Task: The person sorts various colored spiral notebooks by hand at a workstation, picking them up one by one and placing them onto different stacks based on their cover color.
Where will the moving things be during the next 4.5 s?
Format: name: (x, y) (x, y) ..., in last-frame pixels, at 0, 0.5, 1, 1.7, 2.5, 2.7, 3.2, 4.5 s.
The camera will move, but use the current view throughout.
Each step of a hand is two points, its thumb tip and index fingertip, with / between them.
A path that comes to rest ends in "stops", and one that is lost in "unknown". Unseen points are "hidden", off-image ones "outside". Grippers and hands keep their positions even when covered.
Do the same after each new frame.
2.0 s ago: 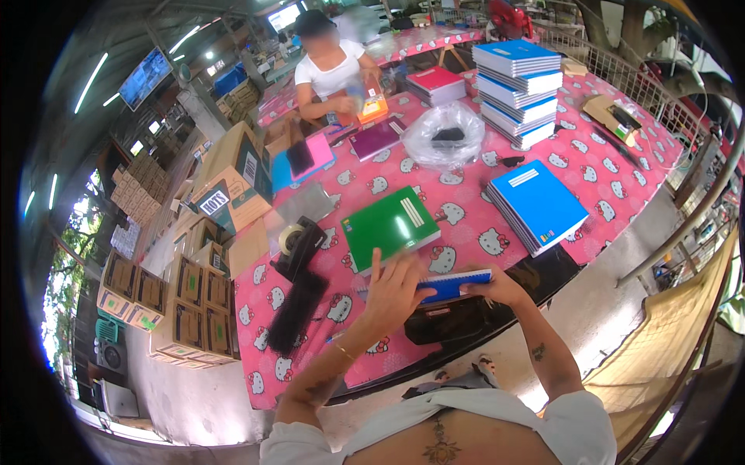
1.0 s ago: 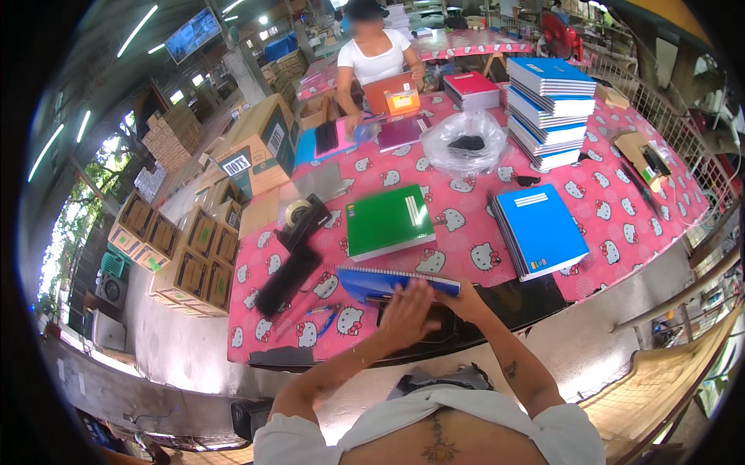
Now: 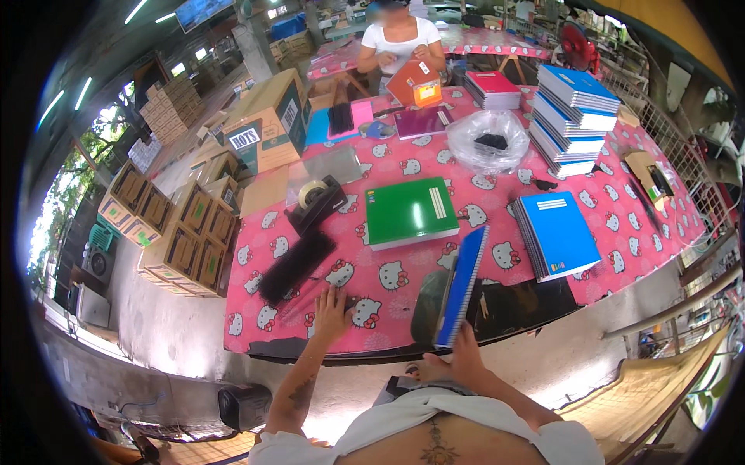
dark blue spiral notebook: (461, 286) (458, 284) (460, 288) (428, 273) (554, 234) stops
green notebook: (410, 210) (410, 210) (410, 210) (410, 210) (410, 210) (410, 210) (410, 210) (474, 255)
blue-handled pliers: (346, 303) (337, 288) (373, 278) (360, 310) (352, 311) stops
left hand: (353, 310)/(342, 289) (350, 298)/(346, 282) (366, 271)/(385, 273) (361, 309)/(363, 296) (538, 227)/(527, 204) (534, 233)/(522, 212) (477, 225)/(472, 215) (467, 249)/(472, 237)
right hand: (431, 349)/(438, 326) (399, 259)/(401, 245) (399, 262)/(403, 253) (465, 252)/(472, 233) (584, 265)/(590, 252) (588, 265)/(592, 252) (589, 261)/(597, 249) (492, 279)/(496, 265)

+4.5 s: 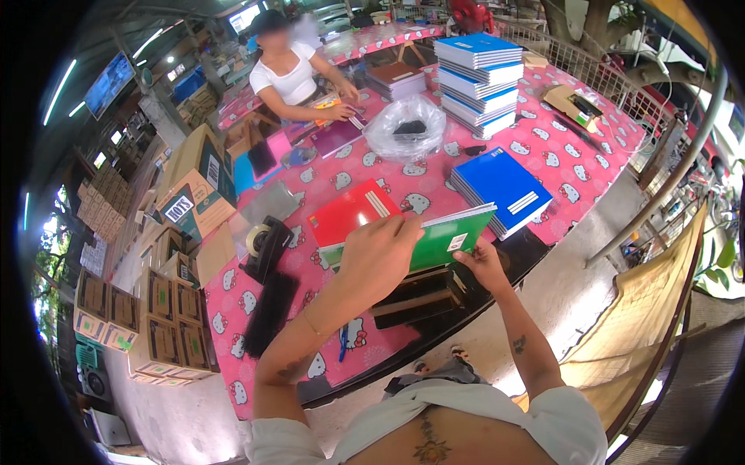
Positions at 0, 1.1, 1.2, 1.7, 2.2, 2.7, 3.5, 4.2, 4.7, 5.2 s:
green notebook: (428, 241) (416, 269) (412, 270) (421, 263) (424, 263) (428, 263) (397, 271) (398, 270) (399, 268) (415, 267)
black spiral binding coil: hidden hidden hidden (321, 304) (313, 304) (308, 294) (320, 282) (343, 268) (357, 269) (395, 263)
left hand: (417, 237)/(418, 223) (326, 313)/(319, 301) (312, 309)/(306, 301) (340, 296)/(336, 286) (339, 289)/(334, 277) (344, 283)/(341, 269) (382, 298)/(352, 275) (392, 292)/(366, 261) (396, 283)/(369, 251) (401, 277)/(389, 256)
right hand: (455, 255)/(453, 241) (442, 274)/(450, 243) (443, 270)/(455, 233) (355, 281)/(354, 275) (355, 282)/(355, 275) (365, 278)/(360, 270) (378, 267)/(373, 261) (407, 261)/(398, 251) (407, 264)/(396, 250) (438, 267)/(428, 251)

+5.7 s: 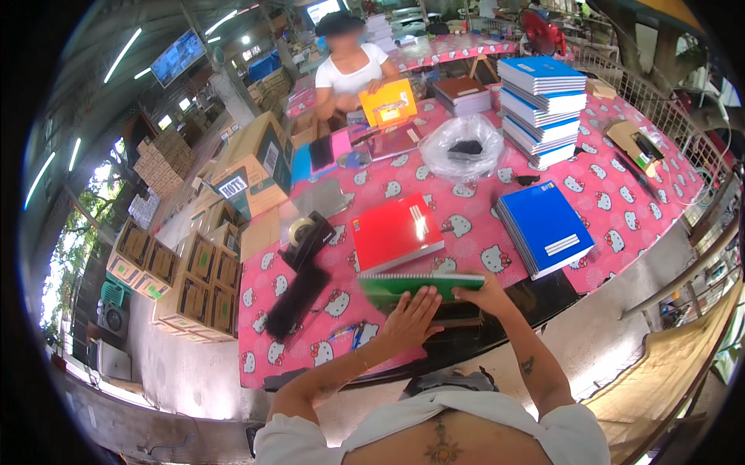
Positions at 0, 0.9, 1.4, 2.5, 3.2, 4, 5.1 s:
green notebook: (419, 288) (398, 287) (442, 280) (437, 294) (543, 211) (541, 229) (544, 225)
blue-handled pliers: (350, 334) (350, 334) (350, 334) (361, 311) (347, 341) stops
black spiral binding coil: (417, 276) (401, 273) hidden (432, 283) (512, 228) (516, 238) (518, 234)
left hand: (435, 308)/(419, 269) (466, 305)/(461, 263) (401, 320)/(378, 292) (346, 308)/(367, 307) (353, 310)/(347, 296) (396, 267)/(397, 254) (393, 248)/(391, 245)
right hand: (454, 291)/(449, 277) (455, 297)/(449, 282) (462, 309)/(469, 297) (372, 291)/(377, 285) (570, 193)/(572, 187) (567, 204)/(575, 197) (442, 243)/(440, 227)

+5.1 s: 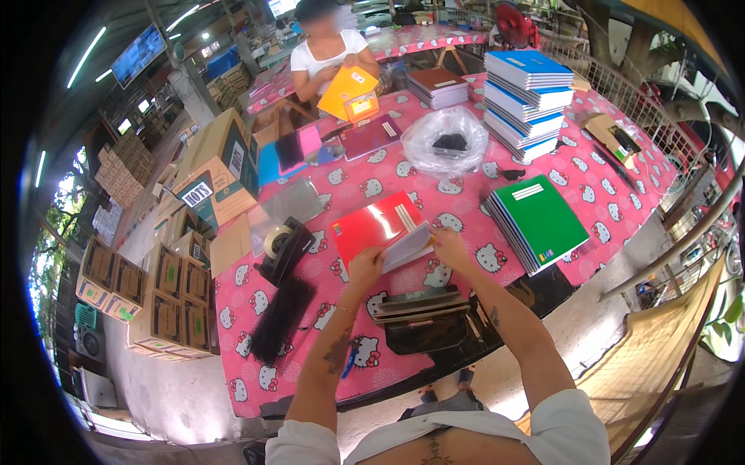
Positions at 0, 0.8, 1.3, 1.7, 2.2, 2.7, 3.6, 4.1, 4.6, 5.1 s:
red notebook: (380, 230) (467, 285) (426, 300) (427, 306) (438, 307) (441, 306) (407, 313) (411, 311) (419, 303) (423, 303)
black spiral binding coil: hidden hidden hidden hidden (327, 339) (318, 338) (339, 311) (370, 301) (383, 289) (394, 285)
left hand: (385, 253)/(382, 250) (444, 284)/(460, 261) (389, 319)/(388, 294) (314, 314)/(309, 308) (354, 331)/(350, 320) (355, 316)/(353, 308) (374, 314)/(369, 292) (403, 333)/(379, 304) (403, 320)/(380, 289) (420, 326)/(402, 293)
right hand: (435, 244)/(431, 227) (487, 292)/(486, 274) (458, 309)/(467, 288) (460, 311)/(475, 279) (374, 312)/(371, 303) (373, 310)/(372, 303) (406, 307)/(395, 298) (424, 300)/(413, 288) (431, 299)/(425, 289) (432, 305)/(421, 279)

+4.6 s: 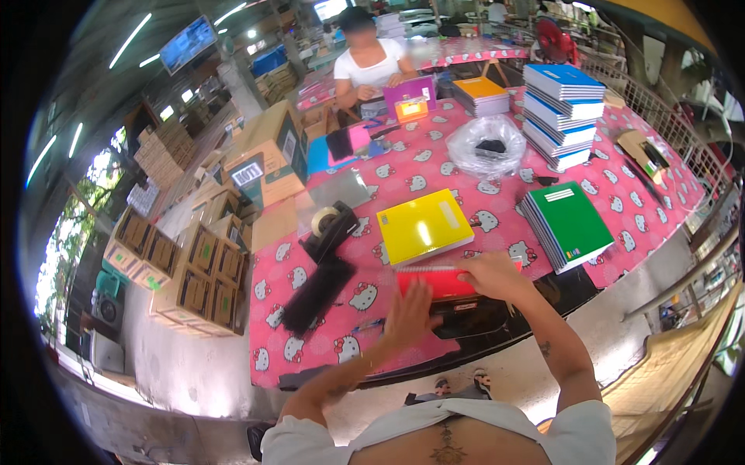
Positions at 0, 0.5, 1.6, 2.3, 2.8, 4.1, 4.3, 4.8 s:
red notebook: (452, 282) (456, 283) (453, 278) (439, 281) (445, 278) (479, 300) (482, 299) (484, 292)
blue-handled pliers: (372, 327) (372, 327) (372, 327) (372, 327) (372, 327) (399, 305) (394, 295) (378, 313)
black spiral binding coil: (419, 270) (430, 266) (448, 266) (435, 266) (440, 264) (475, 285) (480, 284) (490, 279)
left hand: (434, 301)/(417, 268) (450, 308)/(437, 274) (466, 295)/(453, 258) (487, 293)/(481, 257) (505, 302)/(501, 262) (386, 300)/(402, 300) (385, 306)/(388, 295) (465, 282)/(467, 270)
right hand: (463, 280)/(458, 271) (464, 287)/(456, 260) (487, 284)/(480, 270) (486, 285)/(479, 270) (485, 288)/(482, 277) (417, 285)/(419, 279) (420, 287)/(419, 275) (592, 224)/(596, 213)

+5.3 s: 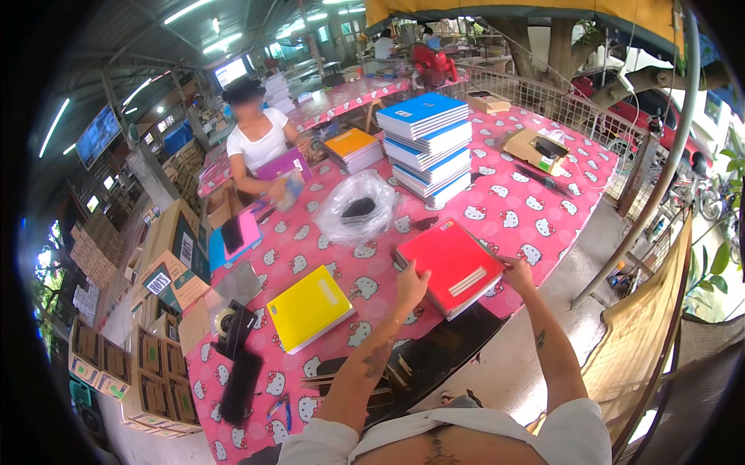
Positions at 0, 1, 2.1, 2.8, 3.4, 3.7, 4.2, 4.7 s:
yellow notebook: (309, 307) (308, 305) (352, 359) (328, 373) (329, 375) (342, 366) stops
left hand: (425, 268)/(407, 253) (319, 330)/(318, 325) (320, 364)/(321, 351) (315, 380)/(313, 366) (258, 381)/(252, 372) (259, 379)/(251, 365) (279, 384)/(276, 376) (283, 380)/(277, 375)
right hand: (503, 268)/(498, 258) (426, 319)/(420, 311) (392, 359)/(392, 348) (367, 374)/(373, 348) (355, 372)/(360, 340) (292, 381)/(287, 370) (288, 372)/(288, 366) (287, 369)/(289, 365)

